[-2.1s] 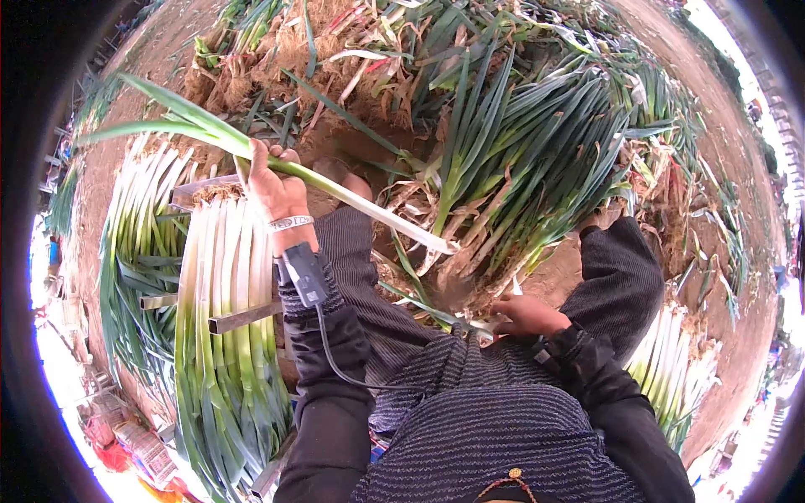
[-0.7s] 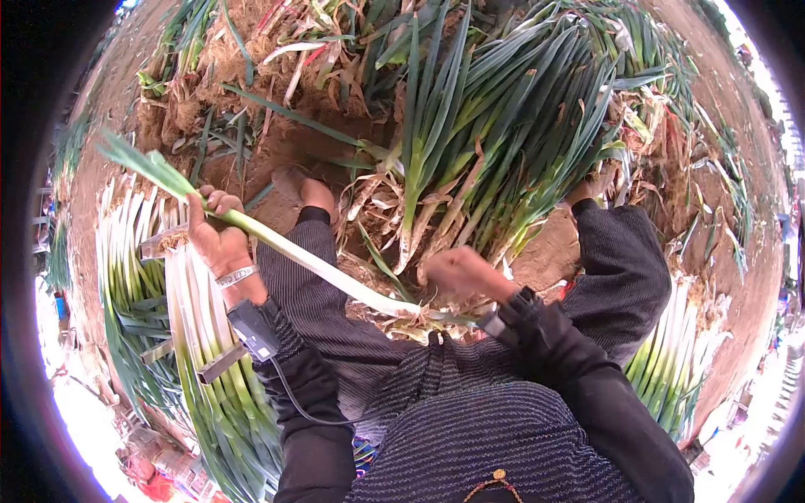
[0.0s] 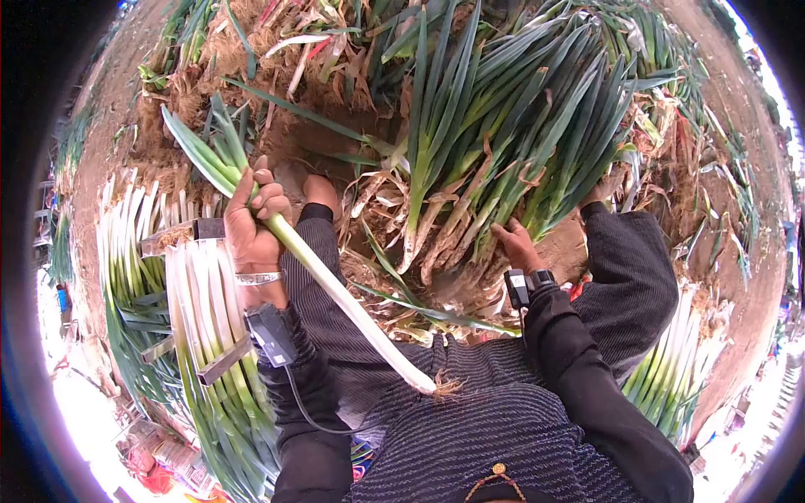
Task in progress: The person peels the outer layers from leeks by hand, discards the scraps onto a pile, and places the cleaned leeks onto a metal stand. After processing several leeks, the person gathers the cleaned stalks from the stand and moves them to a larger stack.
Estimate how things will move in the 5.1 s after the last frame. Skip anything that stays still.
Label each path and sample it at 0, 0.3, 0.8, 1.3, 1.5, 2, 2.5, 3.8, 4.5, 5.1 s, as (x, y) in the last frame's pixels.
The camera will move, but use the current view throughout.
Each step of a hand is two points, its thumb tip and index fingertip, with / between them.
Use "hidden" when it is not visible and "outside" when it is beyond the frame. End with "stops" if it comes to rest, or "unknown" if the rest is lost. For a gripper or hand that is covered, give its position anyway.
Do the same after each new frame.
leek with white stalk and green leaves: (283, 231) (302, 240) (310, 251) (316, 237) (289, 189) (278, 235) (337, 245) (249, 256) (332, 252) (310, 191)
leek with white stalk and green leaves: (506, 211) (459, 184) (388, 190) (366, 195) (343, 213) (438, 177) (374, 203) (250, 218) (342, 214) (367, 225)
left hand: (245, 171)/(263, 158) (271, 172)/(286, 156) (288, 185)/(298, 166) (309, 181)/(292, 151) (322, 187)/(312, 174) (250, 181)/(242, 175) (317, 171)/(322, 163) (197, 198)/(200, 178) (318, 189)/(316, 179) (346, 191)/(331, 167)
right hand: (492, 222)/(492, 217) (444, 206)/(439, 196) (389, 234)/(408, 215) (389, 253)/(405, 234) (391, 272)/(404, 254) (440, 233)/(452, 220) (396, 270)/(403, 253) (473, 310)/(473, 303) (358, 232)/(348, 189) (372, 240)/(369, 198)

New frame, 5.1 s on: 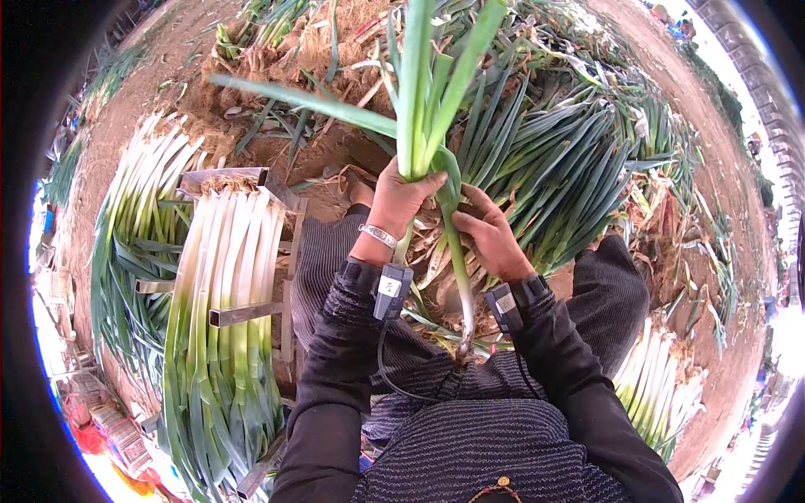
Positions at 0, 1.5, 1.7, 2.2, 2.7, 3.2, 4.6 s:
leek with white stalk and green leaves: (410, 170) (410, 183) (397, 180) (404, 220) (408, 223) (401, 205) (347, 185)
leek with white stalk and green leaves: (448, 207) (436, 213) (428, 212) (436, 199) (436, 203) (429, 206) (356, 176)
left hand: (441, 177)/(432, 158) (439, 187)/(427, 178) (425, 181)/(413, 171) (423, 175)/(414, 162) (435, 181)/(425, 171) (429, 173)/(418, 158) (330, 135)/(322, 127)
right hand: (454, 216)/(452, 189) (467, 232)/(476, 206) (437, 252)/(448, 222) (453, 238)/(458, 221) (449, 239)/(455, 229) (437, 265)/(441, 260) (439, 263)/(444, 241)

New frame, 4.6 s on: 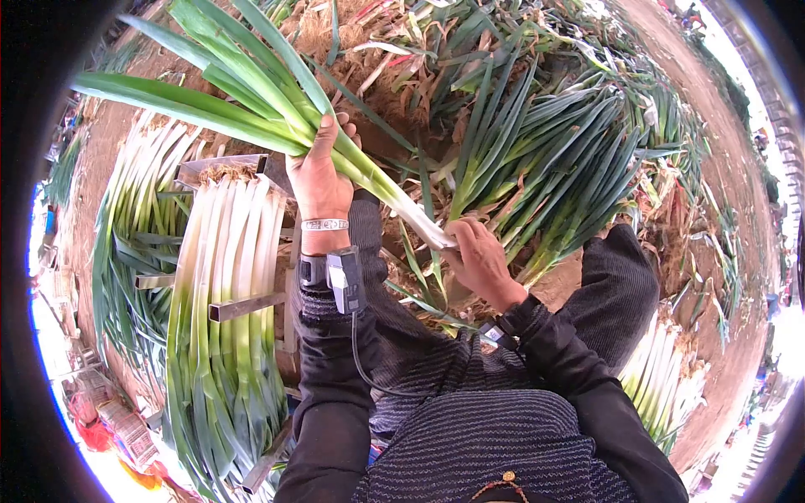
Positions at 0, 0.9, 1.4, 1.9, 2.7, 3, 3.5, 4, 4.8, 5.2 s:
leek with white stalk and green leaves: (350, 171) (358, 188) (359, 188) (365, 187) (379, 183) (377, 175) (374, 175) (380, 180) (386, 185) (385, 184)
leek with white stalk and green leaves: (358, 161) (358, 170) (360, 172) (367, 173) (385, 166) (388, 146) (391, 146) (400, 153) stops
left hand: (330, 118)/(322, 110) (328, 132)/(314, 128) (332, 134)/(322, 135) (333, 133)/(331, 144) (353, 143)/(353, 135) (368, 133)/(361, 126) (354, 131)/(346, 129) (374, 132)/(357, 127) (381, 133)/(363, 131) (379, 133)/(363, 134)
right hand: (446, 251)/(452, 229) (464, 240)/(472, 229) (466, 245)/(472, 234) (475, 236)/(478, 219) (486, 224)/(495, 219) (503, 210)/(513, 206) (576, 189)/(581, 188) (497, 212)/(499, 184) (487, 212)/(492, 199) (494, 215)/(499, 206)

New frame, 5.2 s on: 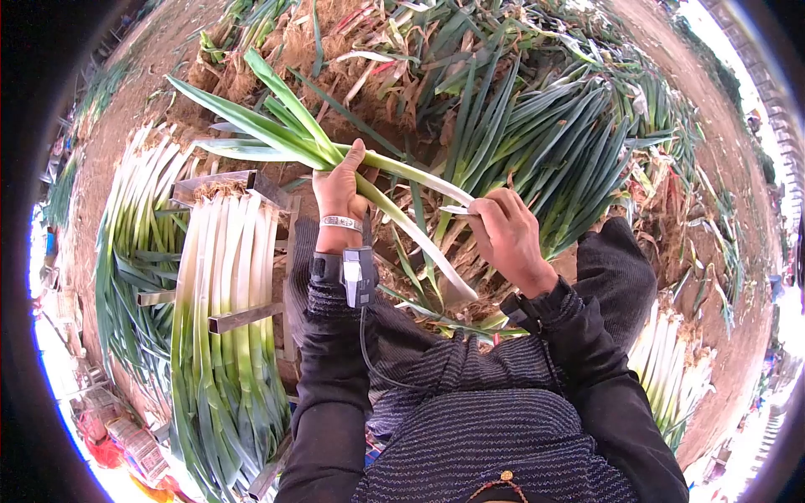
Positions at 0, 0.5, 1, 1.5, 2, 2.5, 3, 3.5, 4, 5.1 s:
leek with white stalk and green leaves: (370, 192) (361, 194) (362, 196) (357, 177) (361, 191) (360, 202) (438, 211) (620, 250) (748, 392) hidden
leek with white stalk and green leaves: (385, 163) (376, 170) (378, 169) (370, 167) (369, 174) (368, 183) (452, 201) (623, 257) (748, 398) hidden
left hand: (360, 142)/(345, 145) (339, 144)/(325, 146) (340, 140)/(321, 141) (338, 134)/(332, 134) (341, 136)/(328, 136) (337, 144)/(323, 145) (460, 181)/(452, 165) (625, 273)/(628, 215) (536, 218)/(529, 193) (431, 193)/(429, 187)
right hand: (476, 215)/(480, 207) (527, 218)/(529, 217) (482, 245)/(485, 224) (478, 243)/(480, 231) (471, 246)/(476, 239) (547, 224)/(543, 225) (455, 245)/(460, 223) (594, 262)/(594, 244) (748, 368)/(749, 359) (536, 268)/(533, 275)

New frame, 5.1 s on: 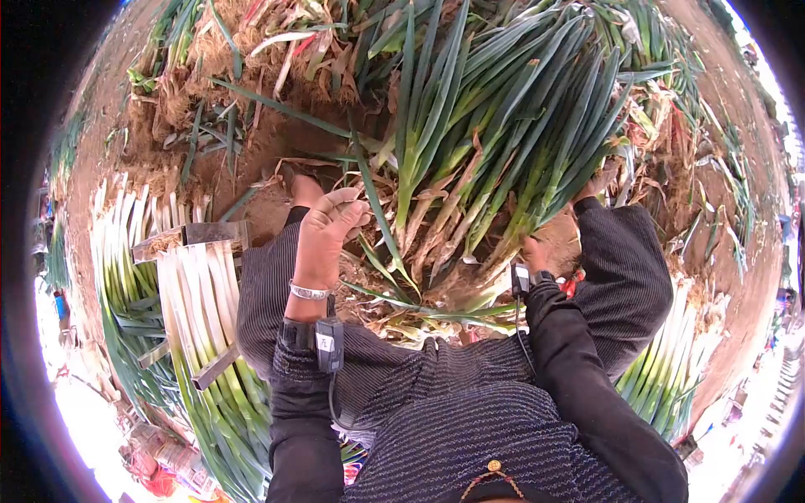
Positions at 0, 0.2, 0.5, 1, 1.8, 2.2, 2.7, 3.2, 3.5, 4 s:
thick leek with blue-green leaves: (528, 216) (529, 224) (506, 192) (398, 198) (216, 271) (209, 297) (162, 302) (172, 289) (169, 292) (190, 259)
left hand: (354, 208)/(355, 197) (362, 210)/(363, 199) (378, 203)/(377, 194) (376, 205)/(371, 155) (143, 248)/(172, 227) (136, 268)/(169, 244) (103, 311)/(116, 277) (106, 296)/(125, 263) (104, 302)/(124, 274) (116, 266)/(142, 237)
right hand: (524, 233)/(521, 240) (512, 239)/(516, 233) (494, 200)/(488, 198) (419, 293)/(408, 239) (248, 296)/(246, 274) (267, 337)/(264, 324) (461, 305)/(464, 293) (322, 313)/(302, 307) (388, 300)/(384, 294) (286, 289)/(261, 258)

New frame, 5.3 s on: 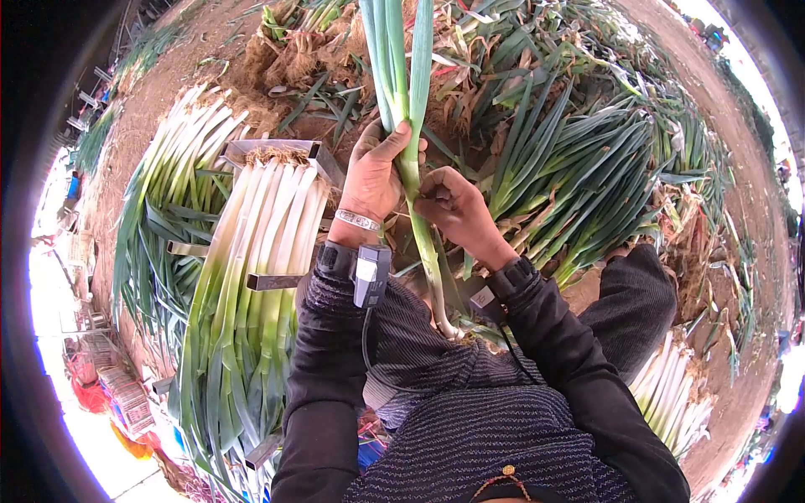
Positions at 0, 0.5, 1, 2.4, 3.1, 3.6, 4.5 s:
thick leek with blue-green leaves: (410, 176) (412, 176) (411, 175) (374, 162) (344, 155) (344, 157) (355, 163)
left hand: (403, 121)/(407, 117) (406, 123)/(412, 118) (410, 126)/(401, 118) (353, 91)/(358, 92) (315, 88)/(320, 92) (303, 90)/(317, 93) (313, 94)/(329, 91)
right hand: (420, 205)/(425, 190) (423, 203)/(428, 185) (431, 238)/(435, 223) (456, 280)/(447, 273) (483, 336)/(480, 323) (457, 296)/(456, 271) (429, 270)/(431, 264)

